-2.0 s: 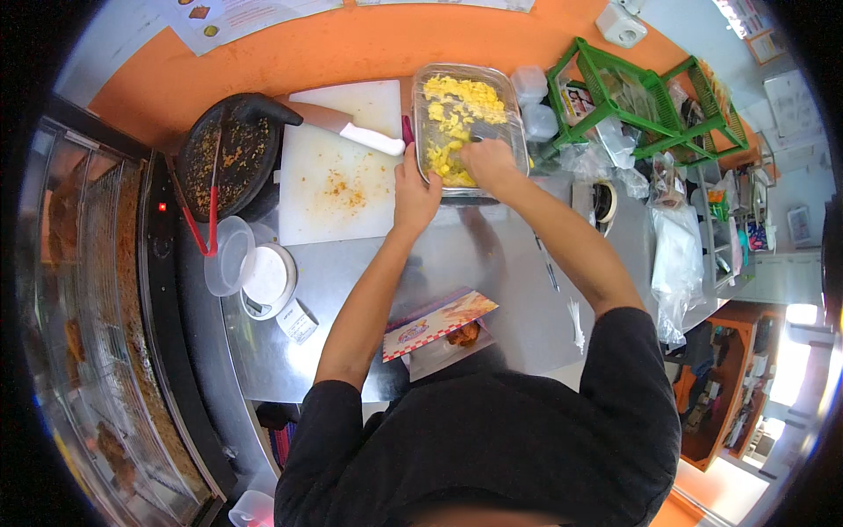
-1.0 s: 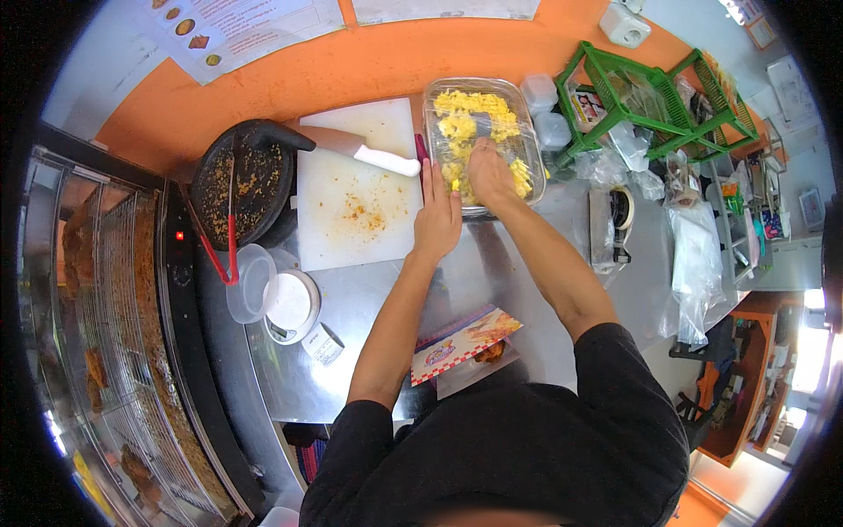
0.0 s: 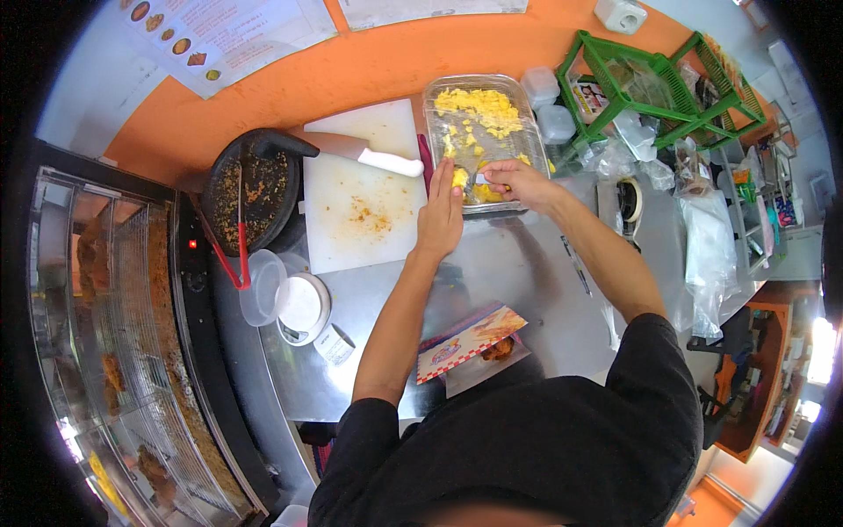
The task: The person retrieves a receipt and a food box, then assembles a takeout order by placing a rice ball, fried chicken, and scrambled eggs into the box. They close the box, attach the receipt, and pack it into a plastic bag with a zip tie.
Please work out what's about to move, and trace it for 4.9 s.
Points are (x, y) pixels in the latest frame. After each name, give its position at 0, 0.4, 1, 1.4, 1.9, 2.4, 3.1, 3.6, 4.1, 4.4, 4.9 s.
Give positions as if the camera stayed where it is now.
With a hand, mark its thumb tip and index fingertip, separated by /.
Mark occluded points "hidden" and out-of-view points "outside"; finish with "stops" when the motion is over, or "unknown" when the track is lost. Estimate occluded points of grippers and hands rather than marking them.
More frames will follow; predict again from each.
dark serving spatula: (479, 178) (485, 166) (476, 185) (474, 182) (505, 173) (544, 166) (494, 363) (454, 351) (456, 340) (466, 351) (506, 174)
portion of scrambled eggs: (460, 177) (464, 164) (457, 182) (456, 178) (484, 169) (526, 158) (468, 374) (439, 371) (447, 366) stops
left hand: (458, 186)/(450, 157) (456, 184)/(449, 158) (455, 188)/(443, 160) (453, 186)/(443, 159) (459, 181)/(452, 158) (427, 215)/(414, 188) (438, 361)/(423, 348) (429, 362)/(419, 345) stops
right hand: (485, 175)/(476, 180) (494, 166)/(487, 171) (478, 181)/(472, 184) (477, 180)/(467, 181) (514, 172)/(506, 175) (558, 173)/(545, 169) (508, 364)/(497, 361) (474, 375)/(471, 360) (486, 374)/(475, 349) (487, 378)/(480, 357) (527, 190)/(521, 180)

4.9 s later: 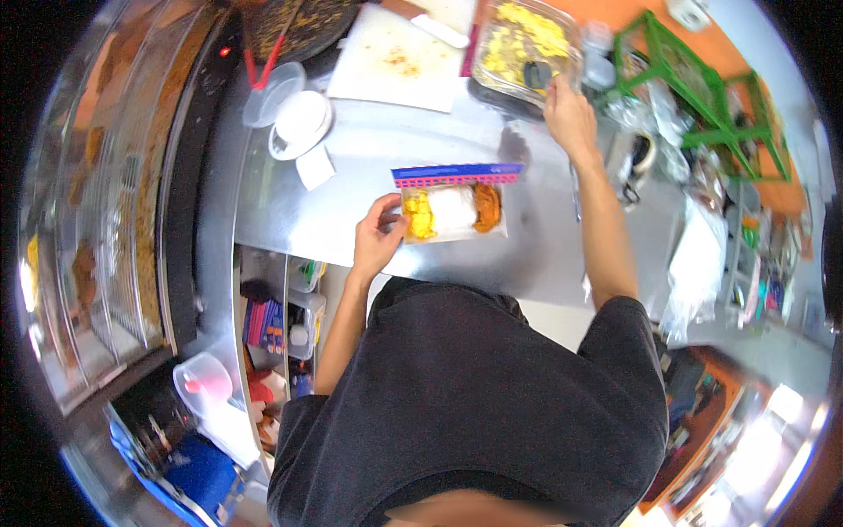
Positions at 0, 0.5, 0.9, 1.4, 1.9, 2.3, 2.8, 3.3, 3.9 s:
black pen: (576, 192) (576, 192) (576, 192) (576, 173) (605, 247) (578, 312) (587, 344) (567, 276) (553, 267)
long paper receipt: hidden hidden hidden hidden hidden (115, 256) (554, 237) (530, 232) (533, 230)
left hand: (404, 218)/(399, 198) (305, 210)/(280, 203) (403, 202)/(374, 165) (328, 195)/(312, 172) (290, 203)/(283, 190) unknown
right hand: (553, 96)/(551, 88) (567, 120)/(566, 111) (520, 209)/(548, 186) (572, 196)/(582, 190) (588, 242)/(590, 231) (575, 273)/(582, 264) (609, 301)/(596, 281) (547, 250)/(546, 241) (531, 248)/(536, 246)

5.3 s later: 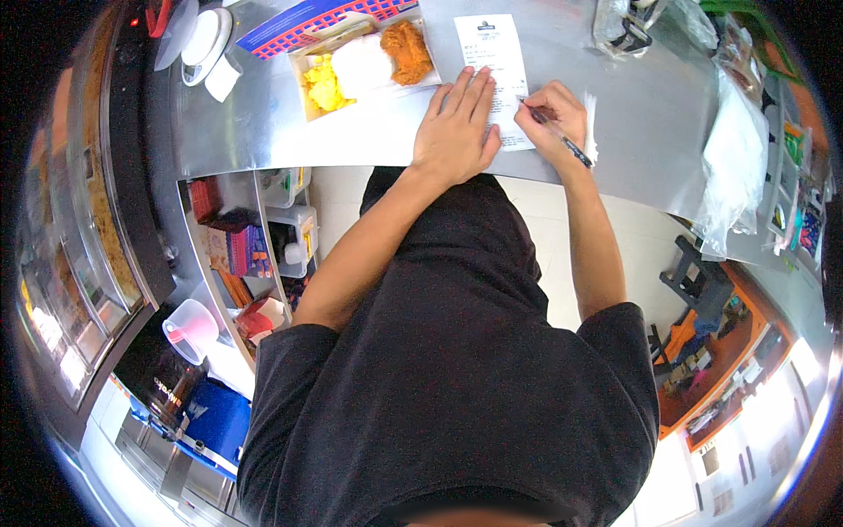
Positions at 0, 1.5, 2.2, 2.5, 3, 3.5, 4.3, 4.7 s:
printed cardboard takeout box: (356, 57) (356, 57) (356, 57) (356, 57) (356, 57) (356, 57) (360, 48) (379, 67)
black pen: (556, 133) (564, 139) (561, 145) (560, 147) (560, 151) (484, 75) stops
left hand: (494, 128)/(488, 81) (494, 126)/(480, 75) (494, 127)/(481, 74) (494, 126)/(480, 74) (494, 126)/(481, 75) (443, 120)/(411, 84) (279, 63)/(258, 21) (323, 117)/(319, 98)
right hand: (522, 107)/(529, 104) (523, 110)/(531, 108) (518, 119)/(527, 116) (516, 121)/(525, 120) (520, 118)/(530, 118) (501, 85)/(527, 65) (453, 18)/outside (465, 73)/(443, 49)

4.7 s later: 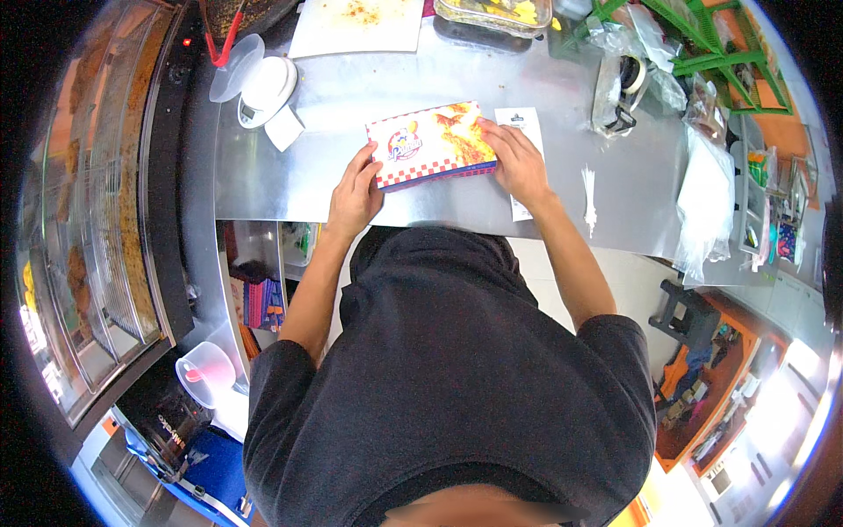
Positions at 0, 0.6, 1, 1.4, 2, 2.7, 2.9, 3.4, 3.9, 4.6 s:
left hand: (376, 183)/(379, 165) (428, 178)/(453, 152) (426, 177)/(453, 153) (424, 176)/(455, 155) (425, 178)/(455, 154) (429, 182)/(455, 155) (425, 180)/(455, 155) (421, 176)/(454, 155) (421, 174)/(450, 151) (417, 173)/(445, 149)
right hand: (496, 154)/(484, 135) (469, 197)/(459, 171) (444, 200)/(443, 182) (442, 174)/(436, 195) (438, 178)/(437, 187) (435, 185)/(439, 179) (439, 200)/(438, 183) (440, 207)/(435, 180) (434, 201)/(431, 177) (428, 199)/(429, 175)

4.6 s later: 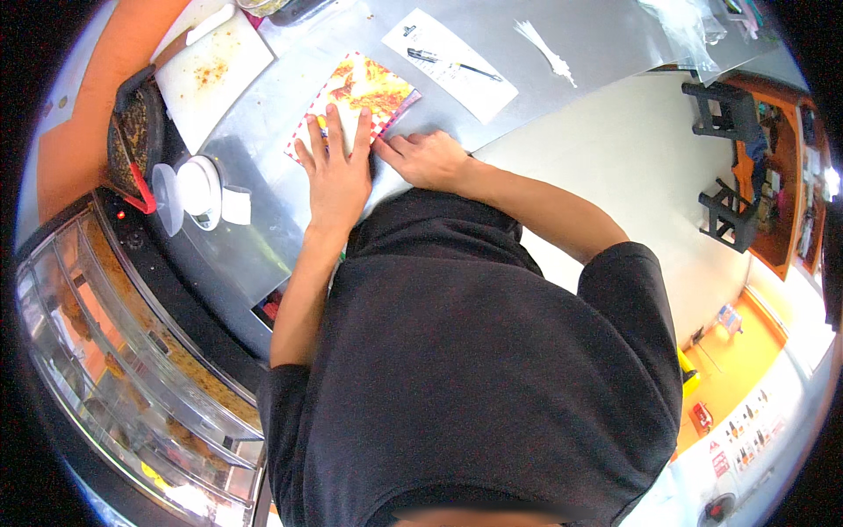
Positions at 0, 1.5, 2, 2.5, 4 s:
printed cardboard takeout box: (352, 113) (362, 144) (380, 162) (379, 161) (353, 129)
left hand: (365, 150)/(368, 111) (401, 176)/(389, 143) (412, 205)/(407, 172) (378, 216)/(393, 169) (375, 178)/(340, 112)
right hand: (395, 162)/(378, 142) outside outside outside (381, 141)/(413, 150)

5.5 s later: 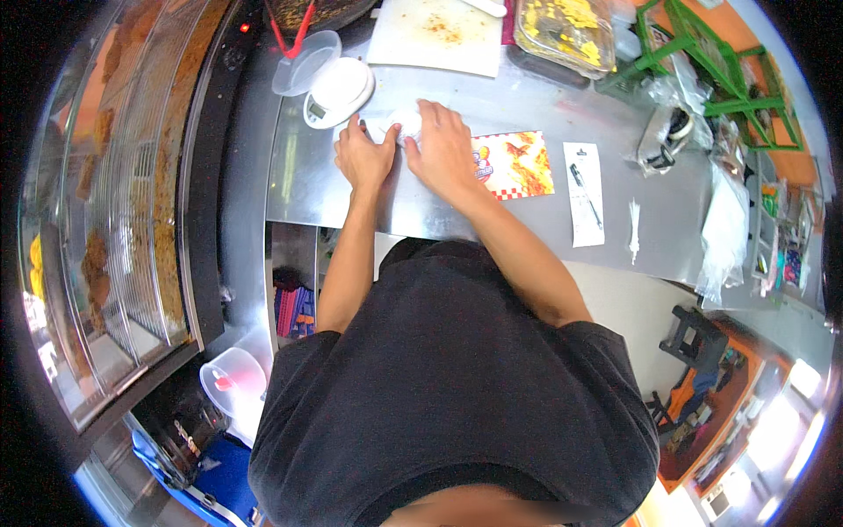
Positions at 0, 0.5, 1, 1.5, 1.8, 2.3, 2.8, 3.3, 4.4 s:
small white printed label: (382, 128) (382, 141) (388, 143) (385, 154) (420, 182) (573, 166) (557, 182) (546, 170) (534, 168)
small white backing paper: hidden hidden hidden hidden (395, 155) (398, 125) stops
left hand: (392, 130)/(361, 120) (383, 151)/(378, 126) (370, 152)/(373, 143) (383, 161)/(379, 154) (398, 171)/(393, 162) (376, 117)/(368, 103) (541, 210)/(543, 194) (515, 178)/(514, 178) (503, 213)/(518, 178)
right hand: (408, 141)/(424, 102) (388, 152)/(398, 117) (404, 145)/(400, 106) (407, 171)/(409, 151) (430, 176)/(424, 171) (587, 173)/(584, 169) (562, 192)/(589, 161) (549, 169)/(550, 160) (537, 165)/(560, 150)

